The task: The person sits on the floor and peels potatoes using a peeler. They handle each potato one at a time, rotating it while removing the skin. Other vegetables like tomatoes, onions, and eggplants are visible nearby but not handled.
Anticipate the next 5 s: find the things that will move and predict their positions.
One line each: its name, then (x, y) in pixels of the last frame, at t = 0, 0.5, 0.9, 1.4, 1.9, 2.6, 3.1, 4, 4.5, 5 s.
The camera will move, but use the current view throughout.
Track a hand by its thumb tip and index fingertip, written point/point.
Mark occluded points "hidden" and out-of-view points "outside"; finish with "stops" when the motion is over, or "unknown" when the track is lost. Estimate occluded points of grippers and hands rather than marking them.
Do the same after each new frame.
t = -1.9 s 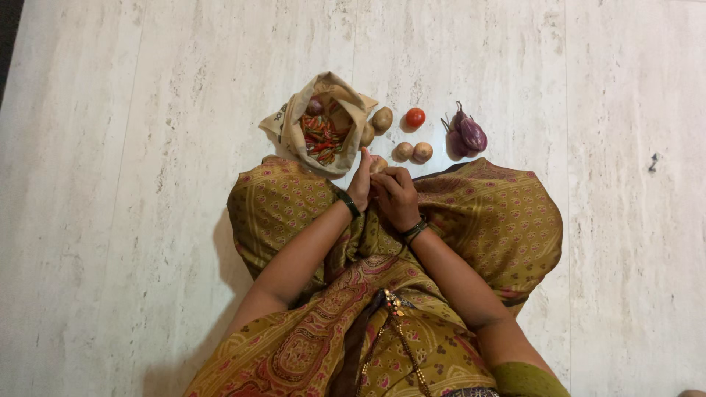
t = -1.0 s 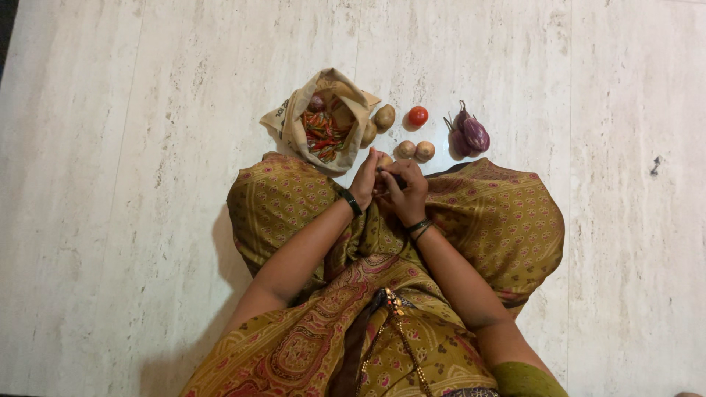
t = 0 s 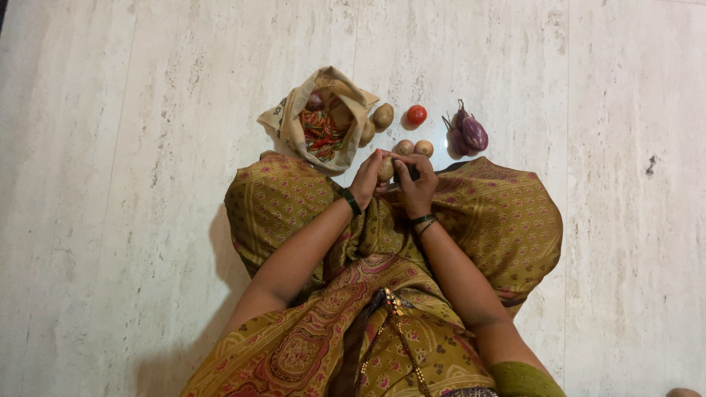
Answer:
left hand: (378, 149)/(394, 158) (363, 144)/(387, 154) (369, 147)/(393, 162) (369, 145)/(393, 161) (362, 145)/(385, 157) (360, 142)/(385, 155) (366, 147)/(390, 159) (361, 143)/(386, 155) (369, 147)/(391, 162) (383, 156)/(393, 160)
right hand: (398, 162)/(401, 158) (380, 177)/(382, 168) (396, 167)/(398, 160) (395, 163)/(398, 158) (377, 181)/(377, 172) (378, 179)/(378, 171) (391, 169)/(393, 162) (379, 179)/(378, 170) (394, 167)/(396, 161) (397, 163)/(399, 157)

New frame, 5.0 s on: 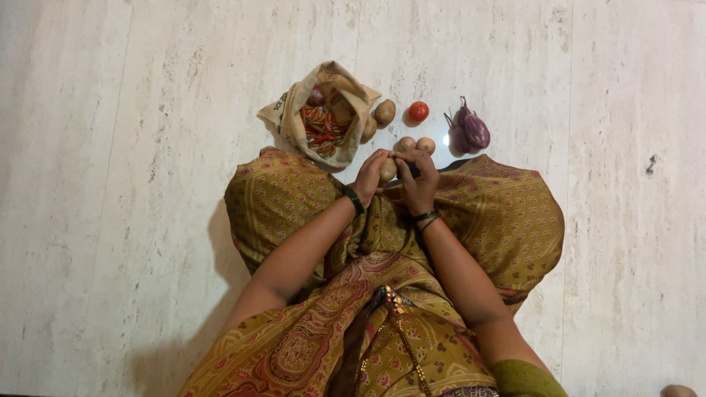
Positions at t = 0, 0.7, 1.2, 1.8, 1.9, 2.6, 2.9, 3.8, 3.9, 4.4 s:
blue vegetable peeler: (410, 169) (413, 170) (402, 177) (403, 177) (403, 177) (403, 176) (406, 172) (400, 177) (399, 178) (396, 181)
right hand: (398, 160)/(400, 155) (401, 160)/(402, 153) (391, 168)/(391, 162) (386, 173)/(385, 166) (389, 171)/(388, 163) (393, 167)/(393, 160) (395, 164)/(400, 158) (383, 175)/(385, 165) (388, 171)/(392, 160) (383, 176)/(388, 166)

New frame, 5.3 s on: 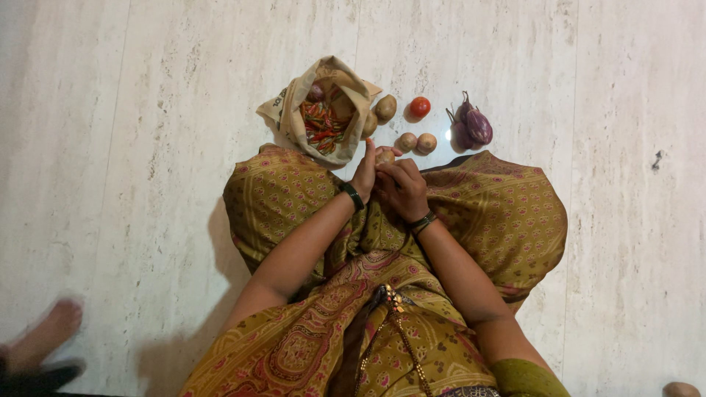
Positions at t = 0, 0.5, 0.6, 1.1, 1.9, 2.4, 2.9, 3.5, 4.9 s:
blue vegetable peeler: (398, 177) (399, 176) (402, 175) (413, 167) (401, 165) (405, 160) (413, 157) (416, 163) (398, 164)
left hand: (367, 136)/(398, 154) (368, 138)/(404, 151) (365, 137)/(399, 150) (381, 150)/(403, 150) (375, 146)/(386, 157) (378, 145)/(385, 157) (379, 145)/(387, 155) (376, 145)/(385, 153) (385, 150)/(388, 154)
right hand: (382, 174)/(381, 165) (388, 170)/(391, 161) (380, 178)/(380, 168) (401, 159)/(405, 152) (398, 171)/(398, 156) (405, 158)/(408, 143) (411, 153)/(420, 142) (414, 156)/(416, 151) (401, 180)/(393, 153)

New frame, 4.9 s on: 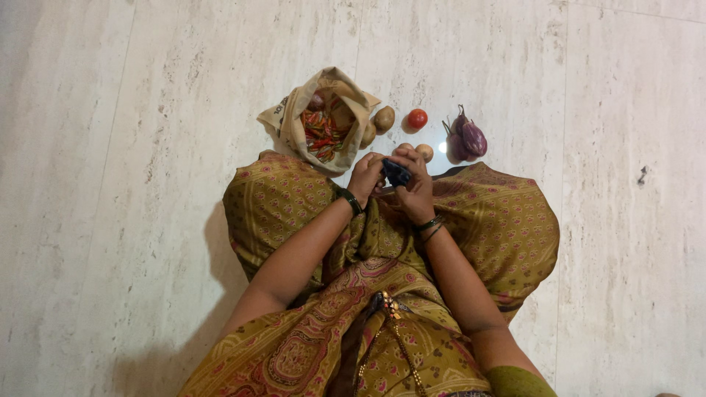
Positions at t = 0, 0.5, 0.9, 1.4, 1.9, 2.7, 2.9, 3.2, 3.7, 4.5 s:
left hand: (383, 159)/(386, 162) (376, 149)/(394, 159) (369, 144)/(391, 157) (373, 146)/(397, 160) (370, 145)/(397, 156) (371, 145)/(400, 158) (356, 141)/(388, 149) (367, 145)/(396, 158) (364, 142)/(394, 155) (366, 144)/(394, 161)
right hand: (398, 188)/(391, 162) (395, 175)/(394, 158) (381, 176)/(384, 165) (393, 168)/(392, 156) (394, 170)/(396, 160) (395, 167)/(396, 155) (373, 190)/(373, 172) (396, 168)/(396, 154) (390, 173)/(390, 160) (398, 168)/(397, 157)

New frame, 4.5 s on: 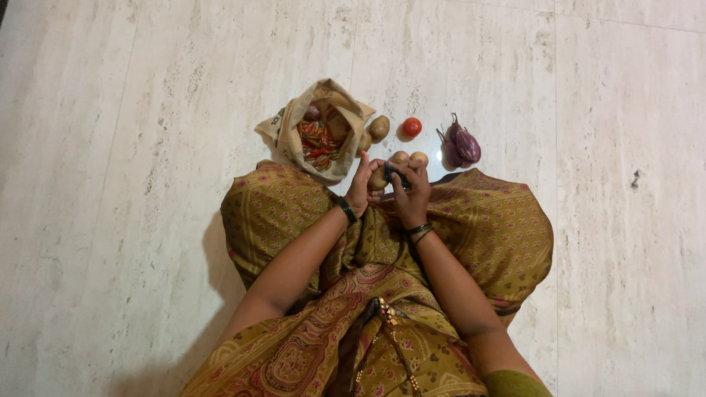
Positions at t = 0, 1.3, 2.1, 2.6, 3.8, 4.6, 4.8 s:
blue vegetable peeler: (394, 175) (395, 174) (379, 180) (389, 176) (389, 176) (392, 174) (376, 181)
right hand: (392, 175)/(391, 165) (393, 173)/(395, 164) (381, 183)/(381, 170) (390, 177)/(391, 167) (391, 177)/(393, 168) (392, 174)/(394, 167) (369, 194)/(368, 180)

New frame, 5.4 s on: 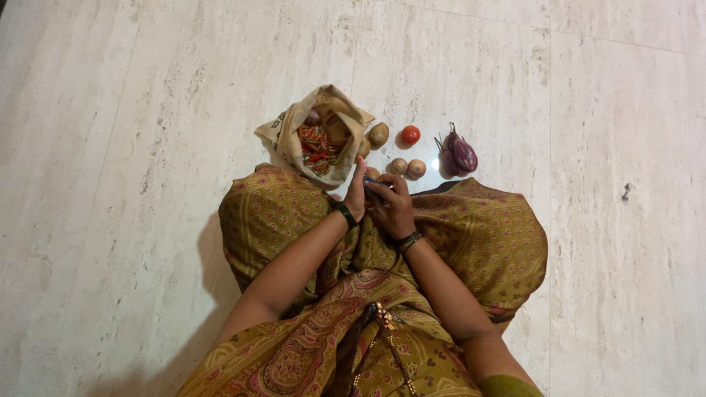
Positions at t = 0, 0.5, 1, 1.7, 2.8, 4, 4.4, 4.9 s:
light brown potato: (372, 175) (377, 186) (378, 188) (374, 190) hidden (381, 184) (377, 183) (372, 172)
blue vegetable peeler: (376, 184) (389, 179) (390, 179) (378, 181) (382, 183) (394, 177) (390, 176) (376, 182)
left hand: (357, 155)/(374, 171) (370, 164)/(383, 173) (372, 166)/(383, 177) (366, 164)/(382, 175) (370, 164)/(385, 174) (375, 168)/(386, 175) (370, 163)/(381, 179) (360, 161)/(373, 172)
right hand: (371, 199)/(371, 183) (390, 183)/(392, 173) (390, 181)/(392, 172) (379, 190)/(379, 179) (384, 188)/(384, 175) (391, 179)/(394, 174) (388, 180)/(392, 172) (377, 194)/(375, 179)

